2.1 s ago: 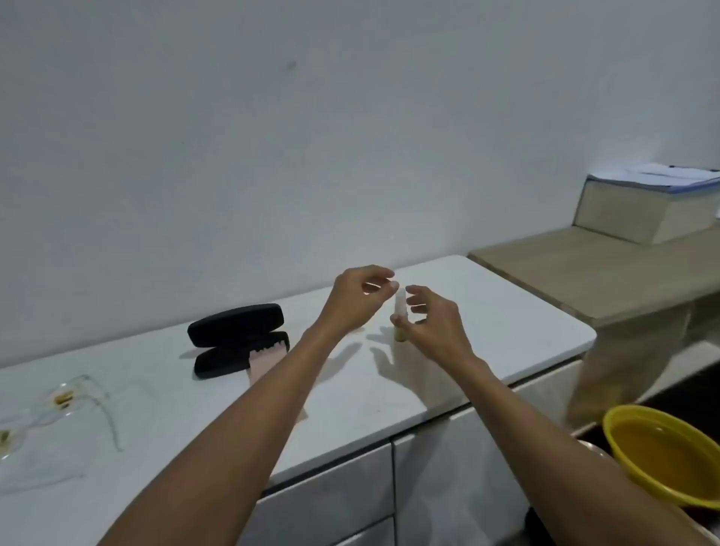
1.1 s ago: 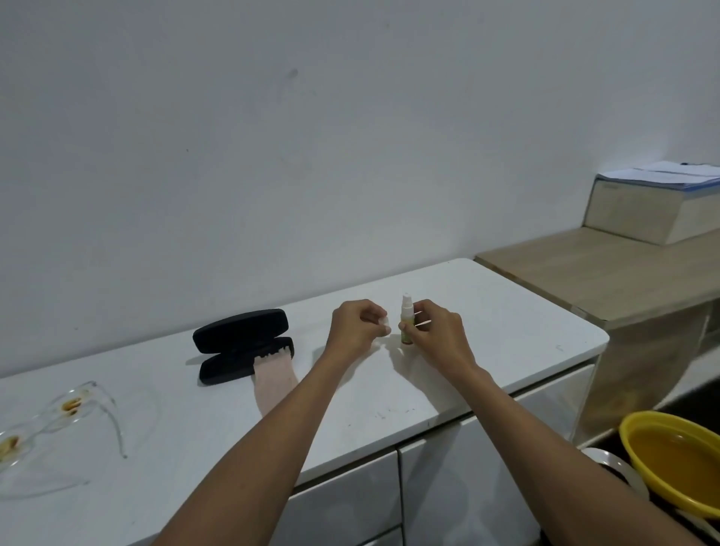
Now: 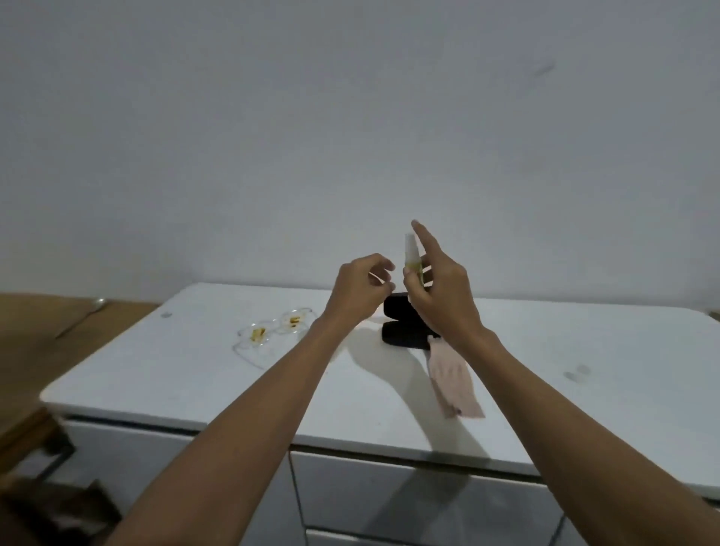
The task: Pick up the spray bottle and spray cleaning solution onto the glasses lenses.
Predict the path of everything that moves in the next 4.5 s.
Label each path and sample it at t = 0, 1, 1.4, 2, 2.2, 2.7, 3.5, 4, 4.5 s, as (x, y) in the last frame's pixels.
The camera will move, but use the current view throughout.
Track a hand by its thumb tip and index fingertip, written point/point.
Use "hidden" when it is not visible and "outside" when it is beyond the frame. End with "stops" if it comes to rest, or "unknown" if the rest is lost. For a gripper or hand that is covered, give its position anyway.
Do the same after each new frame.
small spray bottle with green label: (413, 262) (335, 275) (385, 289) (344, 295) (340, 292) (343, 287) (346, 285) (302, 289) (305, 290)
clear-framed glasses: (277, 328) (288, 321) (291, 305) (306, 282) (309, 278) (312, 276) (314, 273) (322, 268) (321, 268)
left hand: (390, 288)/(392, 275) (249, 332)/(254, 328) (256, 311)/(253, 306) (261, 286)/(259, 280) (264, 282)/(261, 277) (266, 279)/(262, 276) (269, 278)/(265, 273) (276, 275)/(271, 270) (274, 275)/(271, 269)
right hand: (411, 269)/(413, 223) (337, 283)/(332, 243) (382, 291)/(378, 263) (337, 293)/(333, 268) (332, 291)/(328, 262) (336, 284)/(332, 255) (344, 283)/(340, 261) (298, 288)/(292, 257) (300, 285)/(296, 259)

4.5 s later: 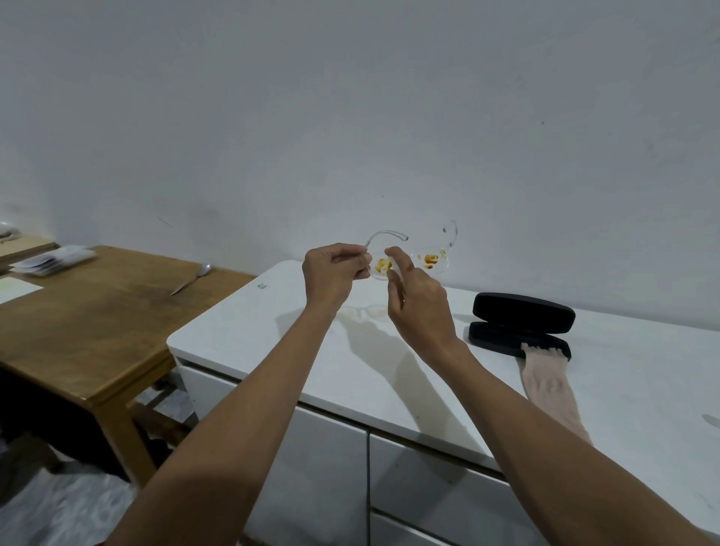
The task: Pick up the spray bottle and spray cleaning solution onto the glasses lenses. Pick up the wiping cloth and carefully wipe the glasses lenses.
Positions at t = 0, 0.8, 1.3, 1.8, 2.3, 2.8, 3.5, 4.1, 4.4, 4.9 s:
small spray bottle with green label: (397, 278) (439, 273) (427, 274) (404, 279) (391, 279) (440, 277) outside outside outside outside
clear-framed glasses: (409, 258) (382, 244) (384, 243) (393, 240) (394, 241) (404, 245) (592, 280) (579, 285) (545, 277) (500, 273)
left hand: (367, 260)/(364, 254) (342, 246)/(338, 240) (341, 248)/(337, 241) (351, 244)/(346, 238) (353, 247)/(349, 240) (363, 250)/(360, 244) (540, 275)/(537, 267) (529, 279)/(524, 271) (498, 274)/(492, 267) (456, 272)/(451, 266)
right hand: (394, 272)/(391, 246) (442, 256)/(433, 244) (425, 258)/(420, 244) (406, 261)/(396, 249) (390, 260)/(383, 247) (446, 266)/(444, 249) outside outside (624, 348)/(619, 340) (545, 419)/(532, 394)

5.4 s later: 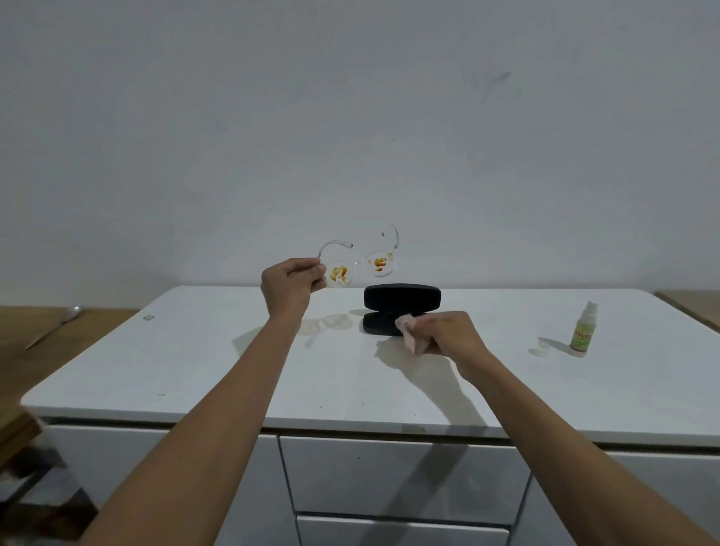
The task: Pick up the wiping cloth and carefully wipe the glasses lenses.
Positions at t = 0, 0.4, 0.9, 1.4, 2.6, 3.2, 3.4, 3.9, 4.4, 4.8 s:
clear-framed glasses: (359, 266) (345, 264) (337, 261) (342, 266) (345, 268) (345, 264) (350, 259) (345, 264) (334, 248) (328, 258)
pink wiping cloth: (412, 334) (382, 285) (366, 276) (358, 270) (359, 267) (359, 265) (358, 259) (364, 267) (343, 259) (352, 270)
left hand: (323, 271)/(318, 266) (307, 271)/(303, 265) (297, 271)/(293, 267) (302, 273)/(299, 270) (311, 275)/(306, 271) (308, 275)/(304, 270) (316, 272)/(311, 267) (308, 276)/(304, 272) (300, 252)/(294, 247) (290, 260)/(285, 255)
right hand: (410, 328)/(411, 341) (389, 255)/(387, 256) (377, 255)/(378, 257) (377, 251)/(357, 272) (369, 253)/(369, 248) (365, 255)/(357, 249) (364, 248)/(361, 242) (371, 256)/(368, 255) (348, 245)/(347, 244) (364, 262)/(359, 262)

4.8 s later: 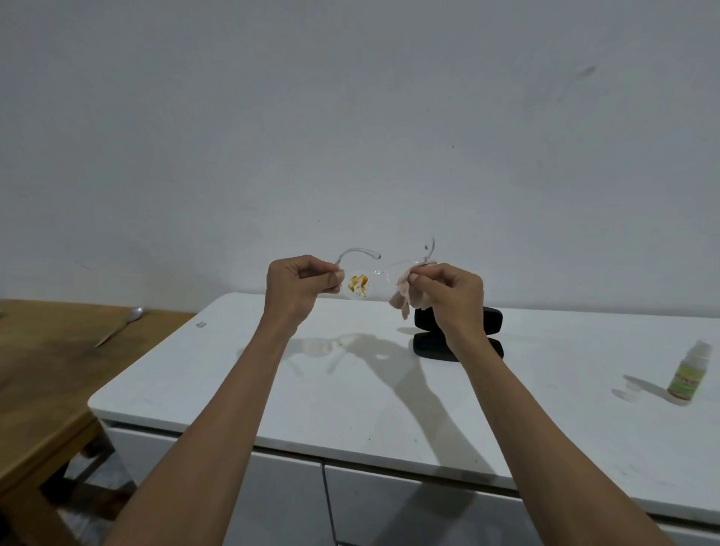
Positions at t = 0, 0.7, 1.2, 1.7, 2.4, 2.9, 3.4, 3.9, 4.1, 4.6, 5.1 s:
clear-framed glasses: (380, 277) (381, 280) (386, 269) (390, 271) (402, 270) (408, 275) (407, 268) (400, 256) (389, 267) (405, 247) (398, 271)
pink wiping cloth: (406, 290) (401, 305) (399, 296) (389, 299) (374, 292) (365, 294) (370, 296) (359, 281) (355, 302) (375, 266) (371, 297)
left hand: (341, 277)/(336, 272) (344, 279)/(339, 273) (347, 275)/(342, 271) (351, 279)/(347, 276) (362, 282)/(359, 280) (360, 284)/(359, 279) (360, 286)/(358, 282) (360, 275)/(358, 269) (348, 281)/(347, 275) (367, 276)/(361, 270) (357, 280)/(357, 273)
right hand: (419, 282)/(414, 283) (405, 289)/(401, 290) (410, 291)/(411, 287) (397, 290)/(392, 286) (387, 278)/(371, 283) (373, 283)/(372, 277) (382, 286)/(380, 281) (369, 273)/(368, 267) (364, 284)/(362, 280) (380, 261)/(379, 256) (376, 281)/(369, 283)

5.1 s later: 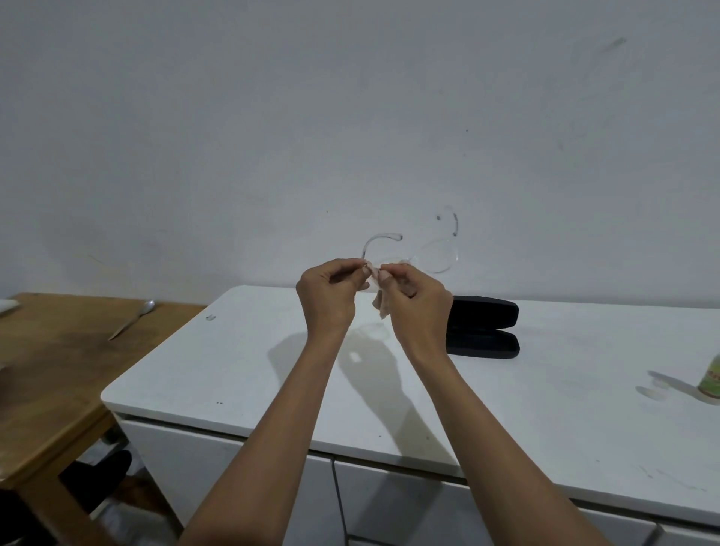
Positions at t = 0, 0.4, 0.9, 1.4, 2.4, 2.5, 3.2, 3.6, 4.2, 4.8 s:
clear-framed glasses: (408, 262) (416, 263) (416, 254) (429, 248) (426, 247) (424, 245) (423, 250) (411, 256) (407, 262) (400, 259)
pink wiping cloth: (380, 290) (384, 280) (381, 272) (394, 268) (395, 268) (394, 266) (394, 268) (378, 272) (383, 289) (382, 287)
left hand: (366, 272)/(365, 265) (369, 266)/(369, 264) (372, 260)/(372, 258) (382, 266)/(381, 266) (384, 266)/(380, 270) (383, 263)/(379, 267) (382, 267)/(380, 271) (373, 271)/(377, 268) (363, 273)/(362, 275) (355, 271)/(354, 272)
right hand: (385, 273)/(378, 276) (399, 271)/(394, 265) (390, 265)/(386, 261) (407, 262)/(409, 253) (406, 263)/(405, 251) (401, 263)/(400, 251) (407, 262)/(404, 254) (386, 271)/(381, 262) (397, 284)/(385, 282) (394, 283)/(384, 280)

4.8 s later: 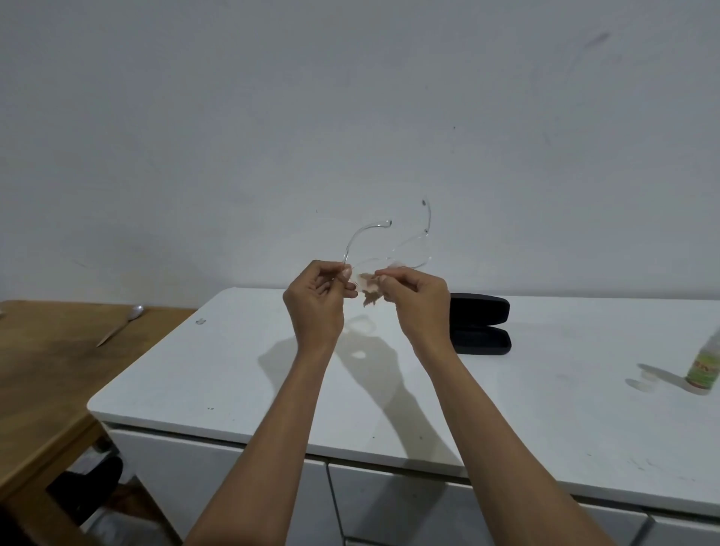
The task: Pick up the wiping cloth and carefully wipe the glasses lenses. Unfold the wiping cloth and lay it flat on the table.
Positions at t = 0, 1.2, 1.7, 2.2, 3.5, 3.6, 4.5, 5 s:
clear-framed glasses: (389, 259) (355, 290) (304, 313) (292, 327) (302, 328) stops
pink wiping cloth: (372, 287) (378, 306) (406, 300) (410, 293) (445, 287) (445, 289) (468, 288) (456, 299)
left hand: (345, 272)/(344, 273) (312, 287)/(310, 290) (264, 324)/(264, 322) (253, 346)/(258, 340) (474, 219)/(467, 235) (474, 221)/(468, 238) (465, 247)/(460, 248) (426, 260)/(426, 258)
right hand: (385, 283)/(374, 280) (387, 293)/(378, 297) (416, 296)/(413, 284) (420, 284)/(417, 283) (494, 232)/(499, 240) (484, 238)/(486, 242) (493, 234)/(487, 248) (511, 262)/(514, 266)

